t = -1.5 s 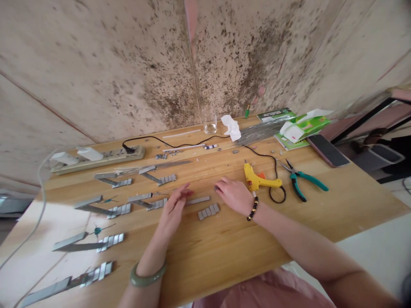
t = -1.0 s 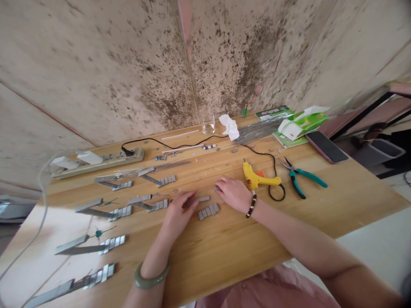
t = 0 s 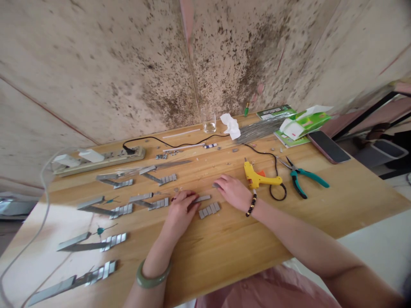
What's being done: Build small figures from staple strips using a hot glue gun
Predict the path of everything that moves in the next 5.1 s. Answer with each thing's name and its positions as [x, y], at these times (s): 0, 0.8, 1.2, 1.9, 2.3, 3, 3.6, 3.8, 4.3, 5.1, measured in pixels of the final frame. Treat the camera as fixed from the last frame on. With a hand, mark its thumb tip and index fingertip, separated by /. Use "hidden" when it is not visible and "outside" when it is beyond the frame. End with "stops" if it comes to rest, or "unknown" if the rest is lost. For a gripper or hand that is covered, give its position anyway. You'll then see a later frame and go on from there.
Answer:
long staple strip: [201, 198] [201, 198] [201, 198] [201, 198] [201, 198] [201, 198] [202, 198] [202, 198] [203, 199] [196, 191]
left hand: [197, 202]/[200, 197] [197, 202]/[201, 198] [197, 202]/[200, 197] [197, 202]/[200, 196] [197, 201]/[200, 196] [197, 202]/[200, 197] [199, 199]/[202, 198] [199, 200]/[202, 198] [200, 200]/[202, 199] [194, 197]/[193, 190]

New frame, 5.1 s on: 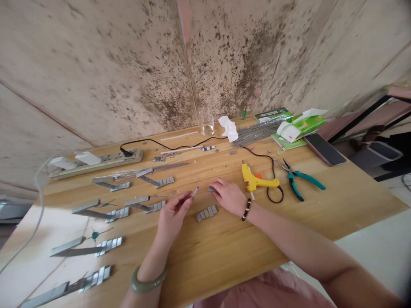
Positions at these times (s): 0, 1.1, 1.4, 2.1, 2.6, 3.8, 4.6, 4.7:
long staple strip: [193, 194] [193, 202] [193, 206] [189, 210] [186, 207] stops
left hand: [191, 200]/[190, 193] [197, 210]/[194, 194] [198, 211]/[198, 197] [199, 212]/[204, 203] [198, 211]/[199, 201] [198, 210]/[196, 195] stops
right hand: [213, 192]/[209, 187] [214, 192]/[209, 188] [214, 192]/[209, 188] [214, 193]/[209, 189] [212, 192]/[209, 185] [206, 210]/[207, 205] stops

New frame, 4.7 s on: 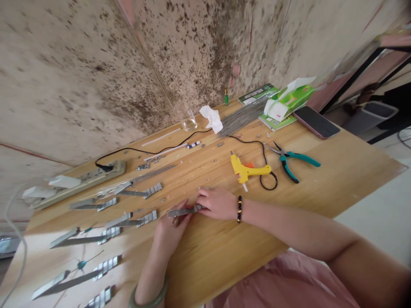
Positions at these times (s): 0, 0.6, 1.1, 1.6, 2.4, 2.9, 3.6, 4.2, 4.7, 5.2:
long staple strip: [180, 212] [182, 210] [187, 209] [189, 208] [190, 208] [194, 203] [192, 206] stops
left hand: [189, 214]/[188, 200] [189, 214]/[190, 207] [190, 214]/[193, 208] [188, 215]/[193, 214] [190, 215]/[194, 208] [192, 214]/[195, 208] [190, 216]/[194, 204] [190, 215]/[193, 208] [191, 214]/[192, 213] [191, 214]/[192, 213]
right hand: [198, 213]/[200, 206] [198, 213]/[200, 206] [194, 215]/[190, 206] [190, 216]/[185, 209] [190, 215]/[188, 211] [193, 212]/[192, 208] [193, 213]/[190, 209] stops

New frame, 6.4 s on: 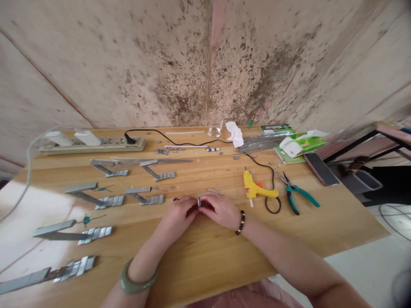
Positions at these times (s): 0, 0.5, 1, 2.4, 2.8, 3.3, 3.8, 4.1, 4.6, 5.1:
long staple strip: [199, 202] [198, 202] [198, 202] [207, 193] [204, 197] [202, 201] [202, 201] [201, 201] stops
left hand: [198, 208]/[201, 209] [198, 208]/[200, 209] [197, 208]/[200, 210] [198, 213]/[203, 201] [196, 210]/[202, 198] [197, 211]/[202, 198] [199, 210]/[203, 201] [198, 209]/[204, 199] [198, 207]/[204, 204] [200, 207]/[202, 206]
right hand: [198, 210]/[198, 205] [198, 210]/[197, 205] [198, 210]/[197, 205] [204, 201]/[204, 198] [203, 205]/[201, 202] [202, 208]/[200, 205] [202, 209]/[199, 205] [202, 208]/[200, 204] [202, 207]/[200, 201] [225, 178]/[222, 175]

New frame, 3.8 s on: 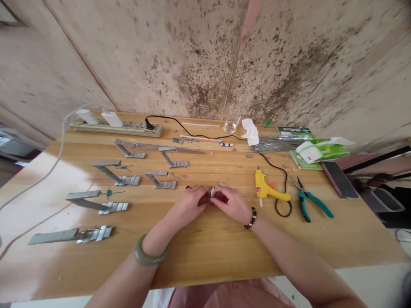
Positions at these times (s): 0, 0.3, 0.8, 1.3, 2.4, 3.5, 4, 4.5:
long staple strip: [213, 192] [212, 192] [210, 191] [209, 192] [207, 192] [203, 181] stops
yellow hot glue gun: [266, 189] [266, 189] [266, 189] [266, 189] [266, 188] hidden [231, 195] [230, 195]
left hand: [208, 201]/[213, 192] [208, 199]/[215, 190] [208, 198]/[214, 196] [210, 198]/[212, 198] [209, 197]/[211, 198] [204, 192]/[205, 191] [204, 192]/[203, 194] [204, 192]/[203, 194]
right hand: [211, 200]/[209, 196] [212, 199]/[210, 195] [213, 198]/[211, 192] [241, 173]/[237, 170] [273, 198]/[269, 186] unknown

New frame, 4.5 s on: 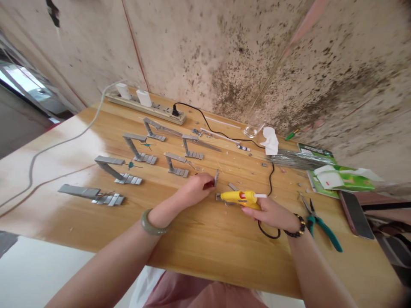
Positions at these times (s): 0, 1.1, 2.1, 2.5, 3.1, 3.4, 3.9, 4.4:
long staple strip: [216, 178] [215, 169] [219, 177] stops
left hand: [214, 188]/[212, 189] [206, 182]/[211, 178] [206, 185]/[207, 184] [212, 193]/[219, 182] [215, 198]/[215, 195] stops
right hand: [243, 209]/[242, 209] [243, 208]/[241, 206] [244, 208]/[240, 206] [245, 207]/[240, 205] [244, 209]/[238, 202] [244, 206]/[239, 203] [243, 207]/[240, 206] [243, 206]/[241, 206]

